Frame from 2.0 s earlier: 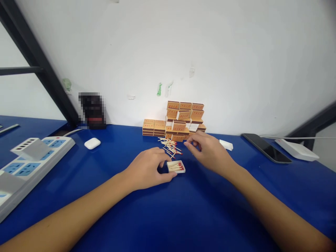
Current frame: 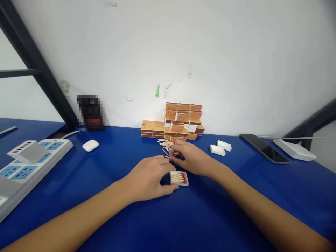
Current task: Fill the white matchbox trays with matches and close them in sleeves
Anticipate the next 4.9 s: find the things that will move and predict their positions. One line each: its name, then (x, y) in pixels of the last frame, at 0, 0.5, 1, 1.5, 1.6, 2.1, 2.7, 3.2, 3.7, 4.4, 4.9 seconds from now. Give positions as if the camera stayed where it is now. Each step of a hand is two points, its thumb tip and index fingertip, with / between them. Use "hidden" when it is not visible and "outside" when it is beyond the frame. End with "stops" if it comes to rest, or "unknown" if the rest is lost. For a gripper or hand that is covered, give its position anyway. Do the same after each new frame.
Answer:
white matchbox tray: (179, 178) (175, 172) (180, 166) (183, 171) (180, 170) (178, 173) (181, 176) (181, 176) (182, 173) (186, 155) (187, 158)
orange matchbox sleeve: (200, 128) (200, 128) (200, 128) (200, 128) (200, 128) (200, 128) (207, 124) (178, 155) (168, 150) (169, 153) (169, 155)
red-tipped match: (168, 157) (179, 173) (180, 164) hidden hidden hidden hidden hidden hidden hidden hidden
left hand: (176, 186)/(174, 177) (174, 179)/(171, 171) (179, 172)/(175, 165) (180, 177)/(177, 169) (179, 178)/(176, 170) (176, 180)/(175, 171) (180, 182)/(176, 160) (173, 163)/(172, 148) (167, 156)/(164, 146) (168, 159)/(166, 147) (165, 160)/(167, 147)
right hand: (172, 157)/(172, 158) (182, 158)/(184, 161) (190, 149)/(198, 159) (201, 142)/(212, 150) (210, 140)/(218, 147) (212, 135)/(212, 136) (208, 123)/(214, 130) (180, 158)/(186, 167) (187, 180)/(186, 171) (190, 157)/(184, 149) (190, 160)/(183, 152)

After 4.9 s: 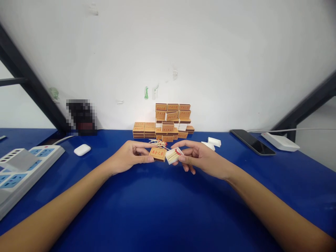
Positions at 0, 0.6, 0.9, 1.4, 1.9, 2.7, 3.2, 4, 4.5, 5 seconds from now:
white matchbox tray: (174, 155) (173, 147) (175, 145) (174, 147) hidden hidden hidden hidden hidden hidden
orange matchbox sleeve: (158, 154) (159, 147) (162, 147) (162, 148) (163, 148) (161, 148) (160, 149) (148, 128) (151, 135) (148, 130)
left hand: (155, 159)/(158, 146) (154, 146)/(157, 140) (156, 147)/(159, 140) (157, 148)/(160, 141) (157, 148)/(160, 139) (158, 146)/(161, 141) (163, 154)/(162, 141) (149, 123)/(145, 117) (151, 127)/(144, 129) (145, 124)/(151, 126)
right hand: (177, 157)/(172, 150) (175, 149)/(174, 142) (175, 146)/(176, 139) (175, 149)/(172, 142) (169, 155)/(166, 137) (165, 159)/(161, 143) (163, 168)/(162, 143) (186, 144)/(180, 143) (185, 147)/(179, 147) (184, 149)/(177, 149)

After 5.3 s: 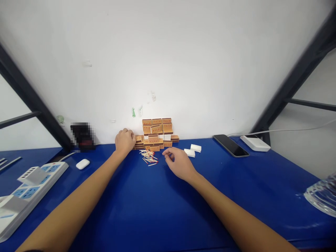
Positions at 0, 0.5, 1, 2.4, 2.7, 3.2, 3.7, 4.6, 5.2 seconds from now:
orange matchbox sleeve: (137, 143) (132, 143) (128, 143) stops
white matchbox tray: (190, 153) (190, 153) (190, 152) (147, 177) stops
small bunch of red-tipped matches: hidden hidden hidden hidden hidden (153, 159) (153, 162) (153, 164) (147, 176)
left hand: (133, 134)/(134, 136) (138, 138)/(135, 136) (133, 151)/(133, 148) (145, 185)/(140, 178) (144, 186)/(140, 177) (144, 186)/(141, 177) (144, 186)/(141, 177) (144, 184)/(145, 174) (146, 183)/(142, 177)
right hand: (168, 156)/(163, 156) (171, 154)/(166, 153) (186, 153)/(187, 149) (150, 162)/(151, 165) (151, 162)/(154, 158) (149, 161)/(150, 159) (155, 164)/(155, 161) (155, 160)/(158, 163) (147, 175)/(149, 177)

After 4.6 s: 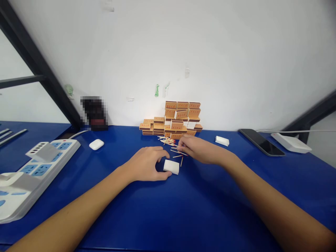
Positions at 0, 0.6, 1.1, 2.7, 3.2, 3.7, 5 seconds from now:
small bunch of red-tipped matches: (176, 151) (172, 165) hidden (173, 167) stops
red-tipped match: hidden hidden hidden (183, 155) (183, 155) (183, 155) (174, 151)
right hand: (180, 148)/(182, 151) (173, 164)/(174, 166) (169, 166)/(174, 171) unknown

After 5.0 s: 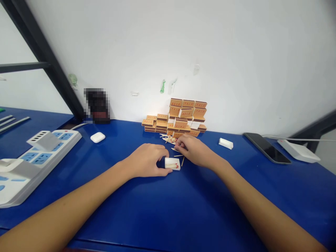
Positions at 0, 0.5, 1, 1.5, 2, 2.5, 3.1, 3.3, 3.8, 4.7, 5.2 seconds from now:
red-tipped match: (176, 150) (174, 153) (172, 159) (172, 161) hidden hidden hidden hidden hidden hidden hidden
red-tipped match: (183, 161) (183, 161) (183, 161) (183, 161) (183, 161) (181, 169) (175, 159) hidden hidden hidden hidden
small bunch of red-tipped matches: hidden hidden hidden hidden hidden hidden hidden hidden hidden (178, 149) (185, 154)
left hand: (171, 170)/(167, 161) (170, 167)/(164, 160) (170, 167)/(163, 161) (170, 167)/(164, 161) (170, 166)/(167, 159) (169, 163)/(167, 155) (171, 163)/(168, 156) (170, 163)/(168, 157) (173, 170)/(176, 154) (174, 171)/(174, 163) (175, 171)/(175, 163)
right hand: (176, 146)/(178, 149) (178, 150)/(178, 156) (175, 156)/(175, 161) (174, 159)/(174, 162) (180, 150)/(181, 153) (181, 163)/(182, 164) (176, 157)/(175, 160) (175, 160)/(176, 164) (178, 145)/(178, 143) (181, 150)/(183, 151) (184, 144)/(188, 149)

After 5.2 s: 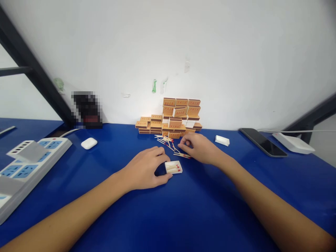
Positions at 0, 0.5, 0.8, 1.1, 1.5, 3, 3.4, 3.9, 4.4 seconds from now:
small bunch of red-tipped matches: (182, 155) (182, 155) (182, 155) (182, 155) (180, 154) (181, 156) (181, 156) (180, 156) (172, 164)
right hand: (180, 145)/(184, 150) (194, 154)/(195, 156) (196, 156)/(196, 158) (188, 150)/(189, 155) (185, 153)/(185, 156) (188, 151)/(189, 155) (183, 151)/(184, 155) (181, 154)/(185, 159) (176, 158)/(178, 164)

